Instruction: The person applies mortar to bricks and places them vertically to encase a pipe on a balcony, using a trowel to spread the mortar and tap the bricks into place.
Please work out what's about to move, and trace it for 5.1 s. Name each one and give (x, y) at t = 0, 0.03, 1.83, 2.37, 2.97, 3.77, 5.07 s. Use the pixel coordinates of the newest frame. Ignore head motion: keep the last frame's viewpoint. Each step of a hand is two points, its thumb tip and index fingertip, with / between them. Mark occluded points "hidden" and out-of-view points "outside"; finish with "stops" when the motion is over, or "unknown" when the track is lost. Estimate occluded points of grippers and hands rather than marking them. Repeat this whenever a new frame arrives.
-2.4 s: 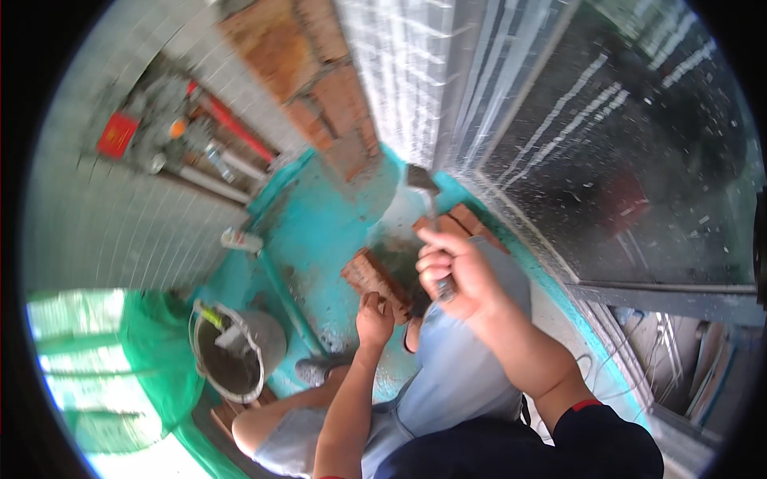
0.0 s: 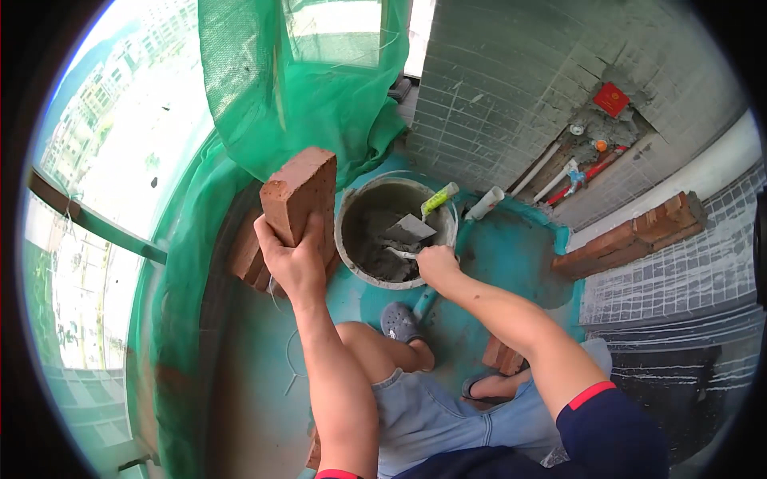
metal brick trowel: (401, 253) (401, 255) (470, 196) (461, 199) (470, 256) (450, 270) (465, 212)
red clay brick: (300, 195) (294, 197) (389, 230) (406, 225) (382, 225) (349, 222) (405, 227)
left hand: (311, 214)/(284, 211) (308, 215)/(281, 212) (346, 193)/(385, 193) (357, 191)/(394, 188) (346, 195)/(377, 185) (334, 204)/(358, 201) (374, 197)/(416, 203)
right hand: (428, 262)/(434, 264) (426, 266)/(430, 267) (541, 243)/(551, 230) (496, 255)/(491, 244) (535, 295)/(545, 280) (510, 317)/(515, 295) (517, 288)/(518, 271)

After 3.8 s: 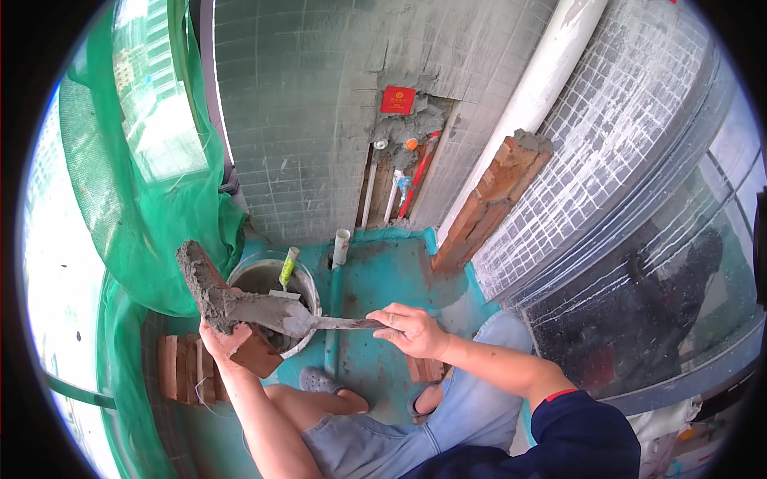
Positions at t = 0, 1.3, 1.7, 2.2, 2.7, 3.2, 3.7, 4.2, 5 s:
metal brick trowel: (306, 321) (293, 270) (303, 240) (311, 309) (253, 276) (280, 268) (287, 335) (291, 321) (294, 247)
red clay brick: (228, 314) (258, 302) (266, 291) (261, 281) (263, 283) (206, 324) (196, 329) (200, 329) (268, 297)
left hand: (211, 304)/(227, 294) (226, 288)/(258, 279) (219, 284)/(240, 263) (217, 290)/(229, 265) (221, 289)/(233, 266) (170, 334)/(178, 306) (162, 339)/(167, 313) (166, 334)/(190, 310) (222, 283)/(250, 269)
right hand: (379, 336)/(372, 317) (365, 311)/(362, 296) (414, 264)/(408, 244) (422, 319)/(412, 296) (350, 294)/(341, 271) (342, 287)/(353, 287) (312, 328)/(321, 329) (344, 327)/(347, 339) (385, 281)/(371, 268)

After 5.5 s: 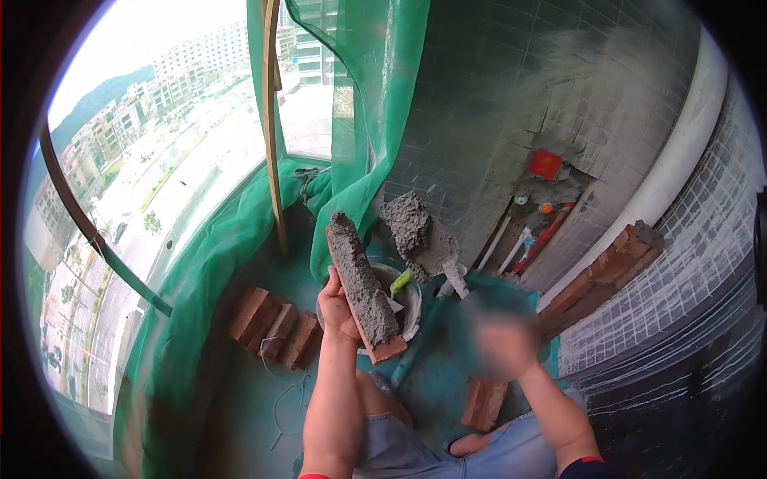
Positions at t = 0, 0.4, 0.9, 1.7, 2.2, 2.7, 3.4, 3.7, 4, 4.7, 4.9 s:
metal brick trowel: (448, 263) (428, 313) (444, 298) (420, 269) (432, 289) (399, 334) (518, 286) (631, 290) (654, 294) (587, 327) (584, 329)
red clay brick: (364, 289) (370, 285) (363, 279) (342, 276) (325, 278) (300, 283) (417, 270) (536, 303) (585, 296) (673, 203) (685, 175)
left hand: (327, 266)/(367, 268) (333, 263)/(362, 259) (329, 263)/(354, 252) (304, 274)/(322, 254) (289, 280)/(304, 259) (271, 281)/(287, 266) (379, 265)/(401, 248) (495, 294)/(509, 273) (574, 309)/(561, 292) (667, 202)/(656, 192) (682, 168)/(674, 159)
right hand: (484, 340)/(477, 338) (483, 355)/(481, 340) (501, 346)/(504, 332) (475, 326)/(479, 312) (481, 343)/(482, 331) (420, 363)/(427, 370) (495, 362)/(491, 349) (567, 357)/(566, 339) (600, 347)/(597, 336) (575, 350)/(561, 362) (574, 343)/(559, 359)

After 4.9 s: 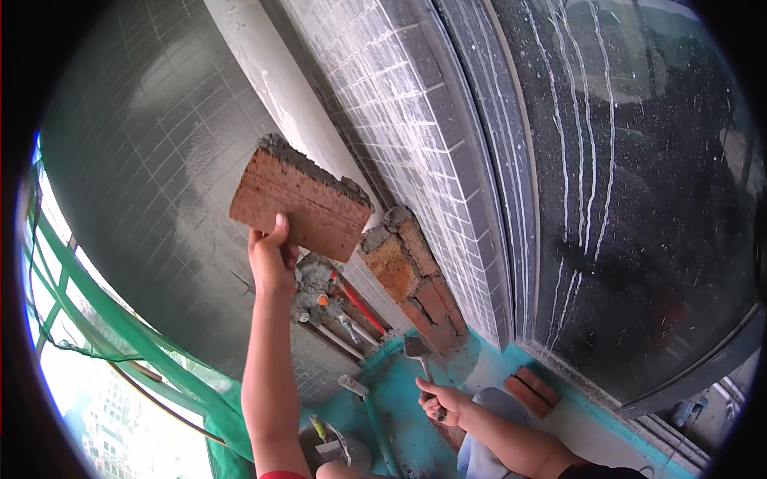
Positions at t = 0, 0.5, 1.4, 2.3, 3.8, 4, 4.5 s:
metal brick trowel: (422, 358) (438, 355) (438, 352) (422, 344) (363, 262) (374, 266) (383, 279)
red clay brick: (302, 201) (362, 183) (372, 188) (373, 188) (377, 188) stops
left hand: (284, 214)/(280, 214) (354, 183)/(343, 185) (365, 188)/(349, 191) (350, 177)/(338, 189) (356, 176)/(352, 188) (363, 173)/(357, 186) (365, 170)/(358, 184)
right hand: (422, 378)/(426, 396) (429, 375)/(435, 392) (431, 377)/(439, 392) (430, 386)/(436, 399) (393, 312)/(399, 297) (405, 311)/(411, 302) (430, 324)/(429, 323)

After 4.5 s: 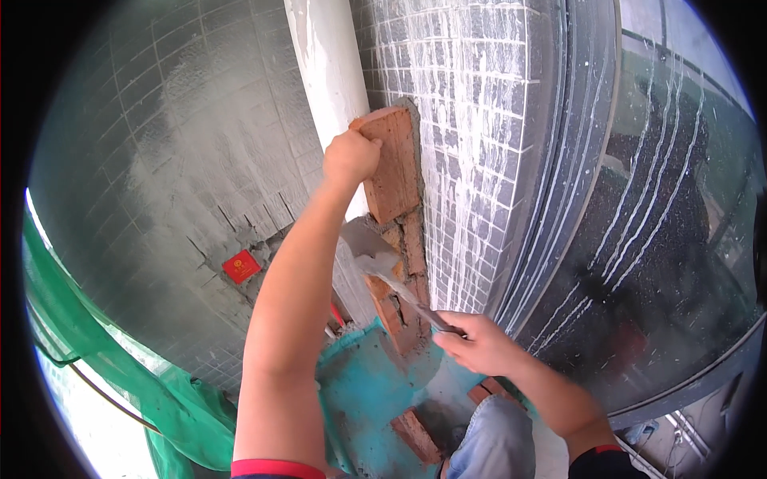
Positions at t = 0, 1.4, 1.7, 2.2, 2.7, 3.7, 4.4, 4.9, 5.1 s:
metal brick trowel: (386, 273) (429, 134) (431, 101) (435, 79) (421, 136) (401, 368) (456, 379) (442, 383) (448, 375)
red clay brick: (388, 164) (391, 159) (391, 159) (394, 160) (392, 163) (394, 204) stops
left hand: (376, 140)/(361, 154) (387, 144)/(375, 148) (387, 142)/(374, 148) (386, 144)/(370, 151) (384, 145)/(366, 151) (334, 256)/(326, 247) outside (411, 440)/(395, 430) (433, 427)/(420, 419)
right hand: (440, 333)/(435, 330) (518, 122)/(527, 127) (530, 99)/(547, 104) (510, 88)/(505, 93) (476, 182)/(443, 183) (419, 399)/(409, 407) (460, 400)/(451, 408) (464, 403)/(449, 415) (470, 402)/(454, 412)

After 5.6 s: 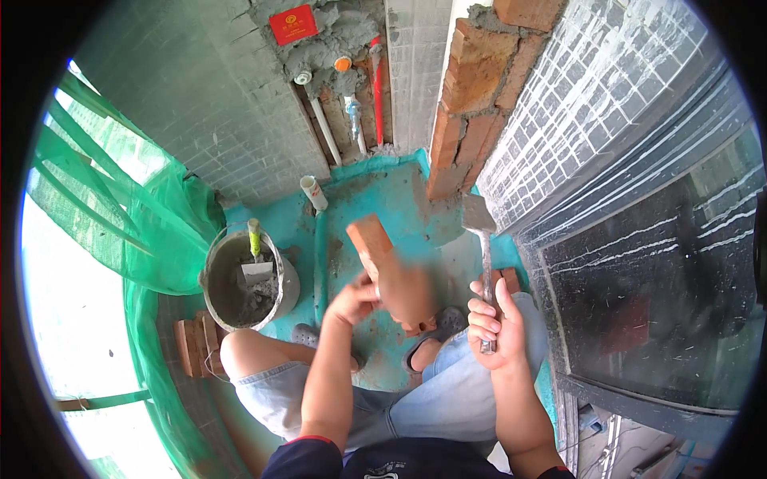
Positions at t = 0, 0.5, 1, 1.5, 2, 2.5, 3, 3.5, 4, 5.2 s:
metal brick trowel: (483, 235) (433, 245) (434, 231) (424, 225) (432, 252) (435, 248) (449, 243) (432, 243) (433, 244) (433, 254)
red clay brick: (376, 251) (391, 171) (424, 122) (427, 123) (427, 123) (427, 125) (425, 129) (427, 130) (426, 129) (432, 121)
left hand: (384, 289)/(392, 267) (392, 187)/(388, 168) (423, 135)/(412, 124) (426, 139)/(414, 129) (427, 137)/(415, 129) (421, 106)/(420, 130) (424, 112)/(418, 133) (427, 120)/(406, 132) (413, 136)/(414, 128) (429, 128)/(424, 111)
right hand: (508, 281)/(483, 285) (469, 311)/(441, 313) (446, 284)/(429, 287) (432, 270)/(416, 274) (434, 312)/(424, 313) (441, 307)/(430, 303) (454, 302)/(442, 301) (439, 306)/(424, 306) (437, 312)/(425, 308) (432, 320)/(430, 317)

